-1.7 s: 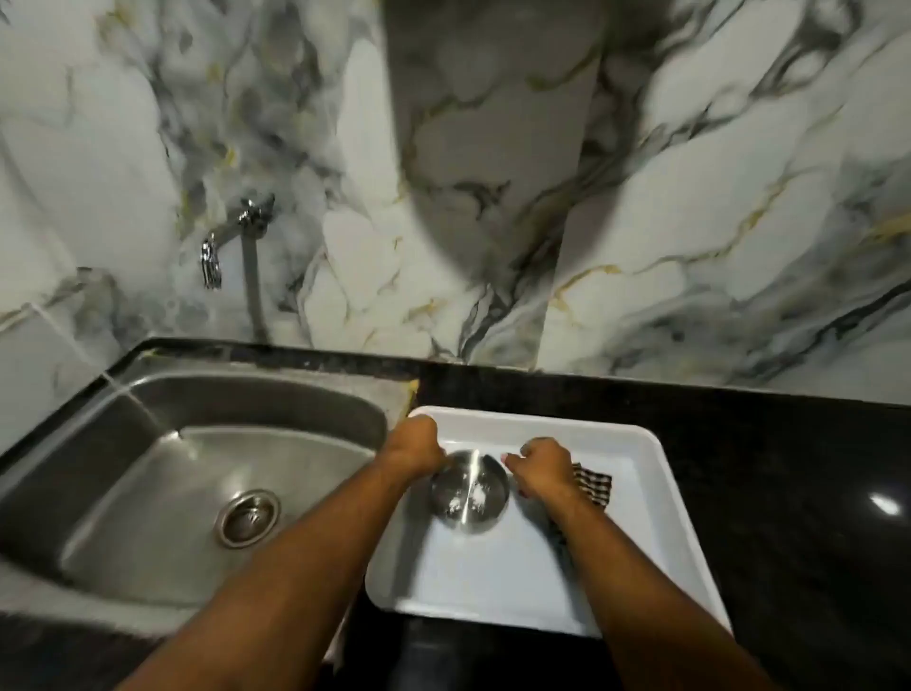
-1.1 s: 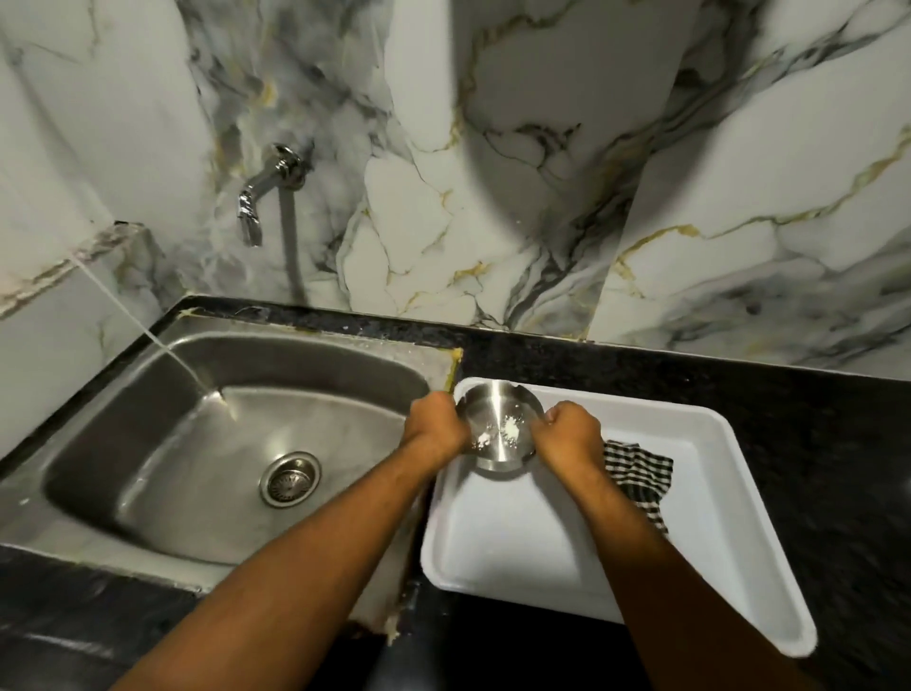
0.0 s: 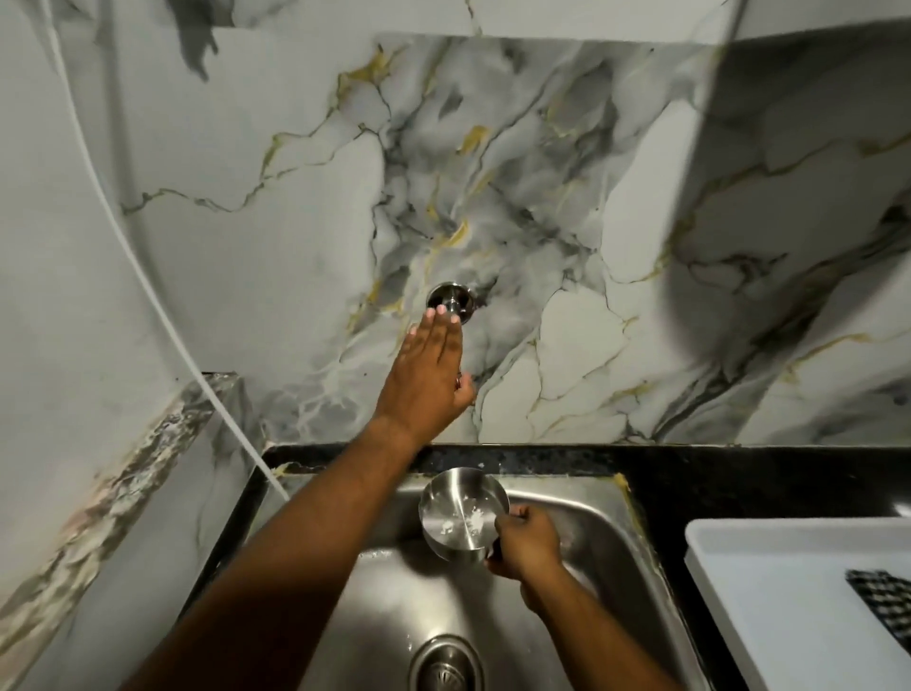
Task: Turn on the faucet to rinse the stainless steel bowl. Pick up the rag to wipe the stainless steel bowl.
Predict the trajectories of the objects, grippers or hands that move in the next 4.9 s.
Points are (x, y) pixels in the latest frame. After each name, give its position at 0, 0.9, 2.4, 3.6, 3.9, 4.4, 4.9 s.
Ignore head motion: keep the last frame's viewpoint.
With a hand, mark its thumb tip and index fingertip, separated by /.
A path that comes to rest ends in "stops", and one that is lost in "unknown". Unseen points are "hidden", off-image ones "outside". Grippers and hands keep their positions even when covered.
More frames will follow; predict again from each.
stainless steel bowl: (464, 513) (443, 572) (486, 552) (564, 581) (653, 567) (786, 564) (702, 559)
black and white checkered rag: (885, 600) (885, 600) (885, 600) (885, 600) (885, 600) (890, 606) (711, 532)
left hand: (464, 375)/(450, 313) (501, 346)/(482, 290) (525, 347)/(471, 282) (549, 516)/(542, 503) (616, 506)/(630, 525) (747, 502)/(758, 524) (670, 495)/(691, 509)
right hand: (502, 527)/(495, 524) (481, 580)/(468, 578) (519, 564)/(511, 549) (608, 606)/(578, 584) (766, 552)/(760, 528) outside/(903, 587) (762, 541)/(737, 478)

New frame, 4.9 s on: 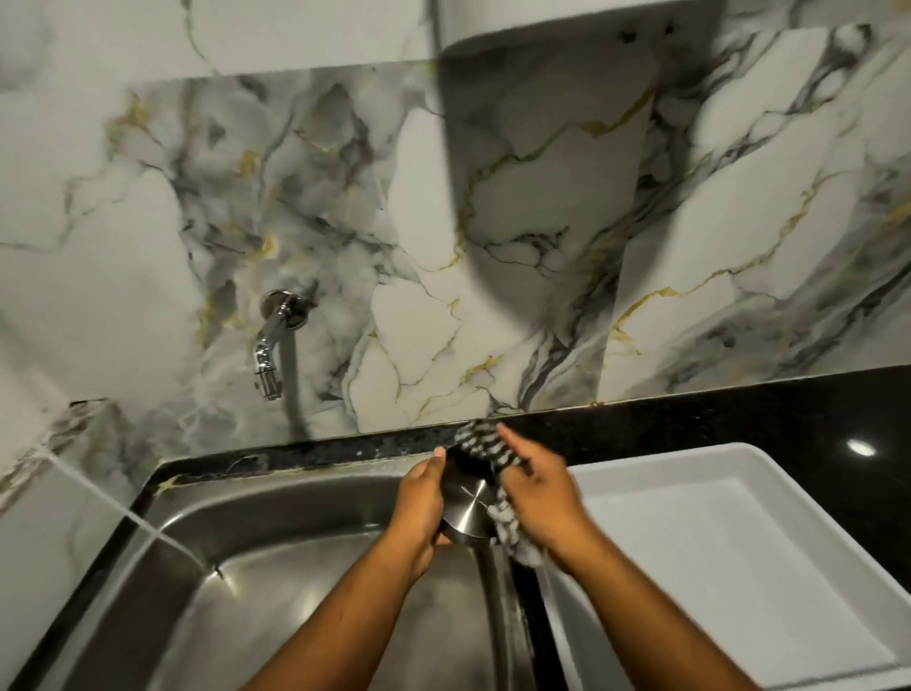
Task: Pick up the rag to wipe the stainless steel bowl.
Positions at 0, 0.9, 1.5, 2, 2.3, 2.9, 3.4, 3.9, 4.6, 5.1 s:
stainless steel bowl: (470, 500) (274, 580) (290, 547) (312, 518) (322, 498) (311, 518) (309, 532) (306, 497) (279, 507) (285, 469)
black and white checkered rag: (497, 477) (269, 608) (306, 545) (303, 544) (326, 510) (272, 563) (290, 517) (274, 513) (244, 466) (309, 420)
left hand: (443, 450)/(466, 459) (277, 512)/(291, 534) (298, 473)/(312, 489) (294, 470)/(306, 469) (288, 473)/(305, 457) (300, 469)/(305, 470) (307, 462)/(320, 471) (285, 450)/(299, 454) (276, 455)/(310, 455) (290, 450)/(299, 464)
right hand: (508, 476)/(492, 427) (317, 607)/(289, 595) (327, 575)/(313, 532) (322, 550)/(286, 545) (320, 512)/(308, 490) (311, 568)/(286, 579) (344, 514)/(305, 497) (320, 520)/(286, 522) (290, 512)/(255, 445) (334, 445)/(321, 388)

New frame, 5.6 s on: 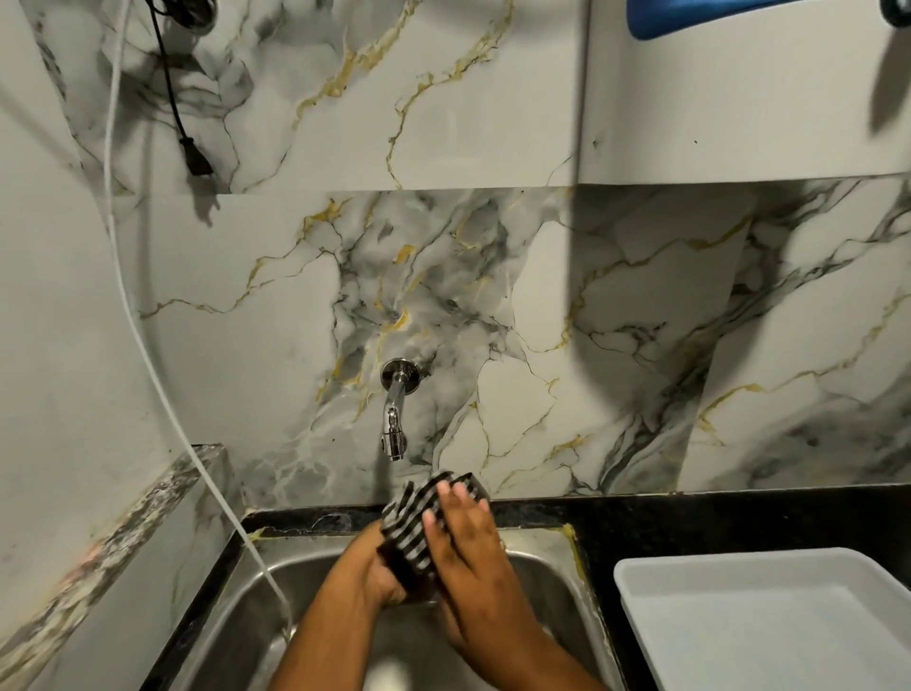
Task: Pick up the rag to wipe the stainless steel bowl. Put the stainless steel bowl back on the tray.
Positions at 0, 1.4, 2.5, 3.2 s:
stainless steel bowl: (413, 567) (422, 547) (766, 643) (751, 655)
black and white checkered rag: (424, 519) (463, 513) (854, 650) outside
left hand: (424, 519)/(444, 517) (421, 522)/(428, 526) (717, 593)/(729, 600) (724, 648)/(733, 659)
right hand: (446, 574)/(427, 507) (476, 530)/(448, 502) outside/(829, 633) (787, 655)/(772, 650)

